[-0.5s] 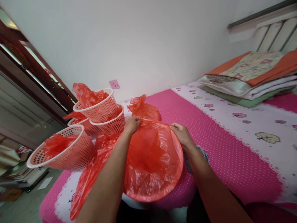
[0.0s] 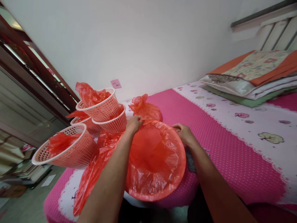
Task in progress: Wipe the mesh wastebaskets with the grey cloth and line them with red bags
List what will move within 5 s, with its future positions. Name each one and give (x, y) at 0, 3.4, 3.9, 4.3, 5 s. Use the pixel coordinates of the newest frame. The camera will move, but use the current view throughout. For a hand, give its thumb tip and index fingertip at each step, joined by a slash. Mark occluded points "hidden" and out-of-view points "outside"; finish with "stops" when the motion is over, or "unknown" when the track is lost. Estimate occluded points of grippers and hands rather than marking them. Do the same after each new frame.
pink mesh wastebasket lined with red bag: (155, 160) (151, 157) (150, 158) stops
left hand: (143, 121)/(141, 124) (132, 168)/(138, 164) (147, 202)/(146, 197) (170, 194)/(168, 197) (163, 196)/(160, 197)
right hand: (173, 131)/(173, 131) (173, 132)/(166, 129) stops

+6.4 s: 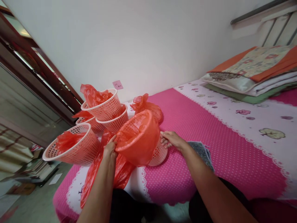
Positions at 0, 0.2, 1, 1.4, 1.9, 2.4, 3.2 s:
pink mesh wastebasket lined with red bag: (142, 138) (142, 138) (142, 156) (139, 172) (132, 175) (136, 178) (129, 161)
right hand: (158, 132)/(162, 137) (159, 132)/(162, 135) (168, 126)/(165, 125) (162, 144)/(159, 138) (156, 138)/(154, 136) (153, 134)/(155, 135) (157, 135)/(155, 131)

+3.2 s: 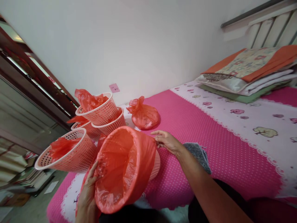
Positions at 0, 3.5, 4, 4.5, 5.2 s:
pink mesh wastebasket lined with red bag: (125, 167) (144, 150) (143, 149) (142, 153) (146, 155)
right hand: (153, 139)/(151, 134) (150, 142)/(151, 143) (148, 142)/(149, 143) (148, 148)/(149, 149) (154, 155)/(153, 156)

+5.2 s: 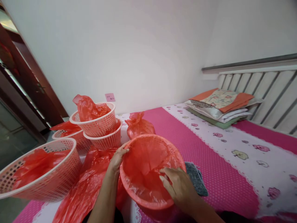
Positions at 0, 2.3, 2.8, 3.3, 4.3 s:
pink mesh wastebasket lined with red bag: (152, 175) (164, 181) (162, 181) (168, 183) (163, 178)
left hand: (131, 149)/(134, 140) (141, 151)/(142, 138) (140, 154)/(143, 138) (140, 147)/(141, 138) (138, 152)/(140, 137)
right hand: (162, 175)/(160, 176) (146, 179)/(143, 173) unknown

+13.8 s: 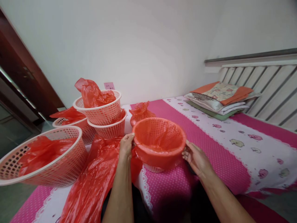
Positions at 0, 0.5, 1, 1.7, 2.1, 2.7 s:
pink mesh wastebasket lined with red bag: (159, 143) (155, 136) (155, 139) (154, 137) stops
right hand: (184, 140)/(185, 145) (179, 134)/(181, 138) (185, 140)/(182, 144) (180, 153)/(175, 158) (174, 156)/(174, 158) (168, 158)/(169, 163)

